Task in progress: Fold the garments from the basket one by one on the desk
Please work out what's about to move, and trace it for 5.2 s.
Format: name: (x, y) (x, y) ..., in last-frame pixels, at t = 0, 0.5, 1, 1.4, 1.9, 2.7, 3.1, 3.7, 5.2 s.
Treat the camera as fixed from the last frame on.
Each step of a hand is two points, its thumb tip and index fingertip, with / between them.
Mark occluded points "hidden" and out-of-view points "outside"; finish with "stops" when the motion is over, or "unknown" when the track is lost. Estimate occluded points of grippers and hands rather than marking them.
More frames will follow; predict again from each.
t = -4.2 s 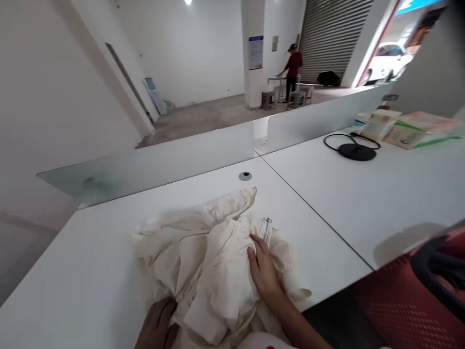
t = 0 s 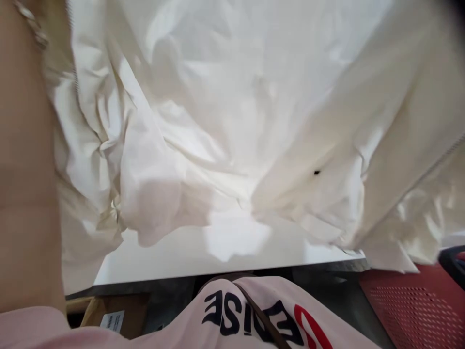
cream zip-up jacket: hidden (250, 206) (249, 206) (247, 193) (243, 192) (244, 193) (244, 193) (248, 192) (253, 196)

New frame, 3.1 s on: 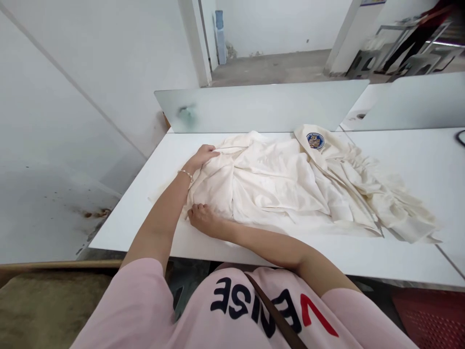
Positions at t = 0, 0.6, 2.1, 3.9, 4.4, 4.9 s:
cream zip-up jacket: (270, 184) (276, 185) (279, 189) (282, 192) stops
left hand: (220, 153)/(211, 154) (259, 151)/(255, 155) (265, 152)/(265, 147) (328, 251)/(324, 252) (305, 157)/(306, 158) (299, 124)/(298, 124)
right hand: (194, 217)/(193, 214) (263, 229)/(260, 226) (275, 224)/(272, 209) outside (312, 254)/(317, 261) (308, 251)/(312, 257)

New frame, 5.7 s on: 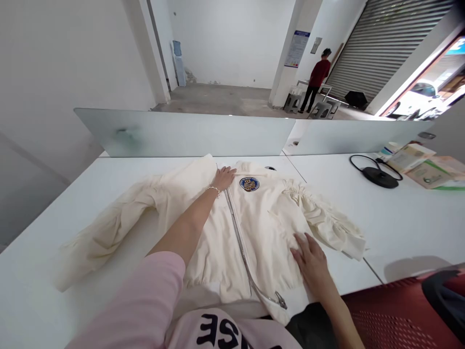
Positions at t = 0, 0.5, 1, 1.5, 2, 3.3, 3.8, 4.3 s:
cream zip-up jacket: (236, 231) (233, 234) (233, 243) (234, 232) (236, 231) (230, 236) (229, 234) (230, 230)
left hand: (233, 175)/(236, 170) (237, 179)/(233, 169) (224, 182)/(223, 174) (226, 192)/(224, 183) (229, 191)/(229, 181) (217, 167)/(219, 165) (219, 168)/(221, 168) (225, 172)/(229, 170)
right hand: (296, 251)/(295, 237) (300, 300)/(303, 275) (262, 199)/(259, 189) (243, 174)/(245, 167) (236, 175)/(237, 169) (222, 218)/(220, 207) (221, 218)/(221, 207) (217, 223)/(214, 220)

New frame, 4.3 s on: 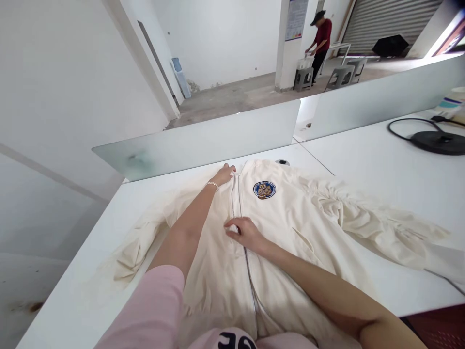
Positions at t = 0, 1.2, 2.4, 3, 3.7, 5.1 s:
left hand: (231, 176)/(235, 173) (238, 171)/(238, 171) (242, 192)/(242, 182) (243, 187)/(238, 174) unknown
right hand: (227, 234)/(223, 230) (240, 274)/(239, 272) (274, 326)/(283, 321) outside/(250, 338) outside/(248, 326) (400, 257)/(383, 254)

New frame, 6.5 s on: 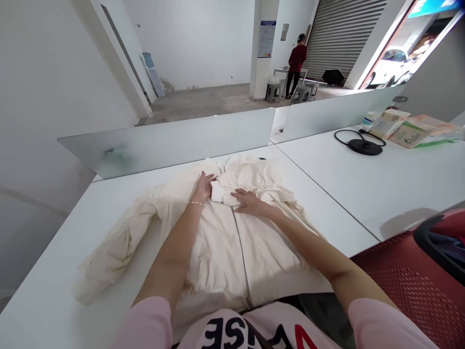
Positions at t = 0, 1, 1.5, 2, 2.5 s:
left hand: (206, 169)/(215, 174) (182, 208)/(180, 205) (105, 241)/(119, 236) (193, 187)/(194, 183) (218, 205)/(219, 198)
right hand: (239, 190)/(238, 182) (262, 180)/(263, 174) stops

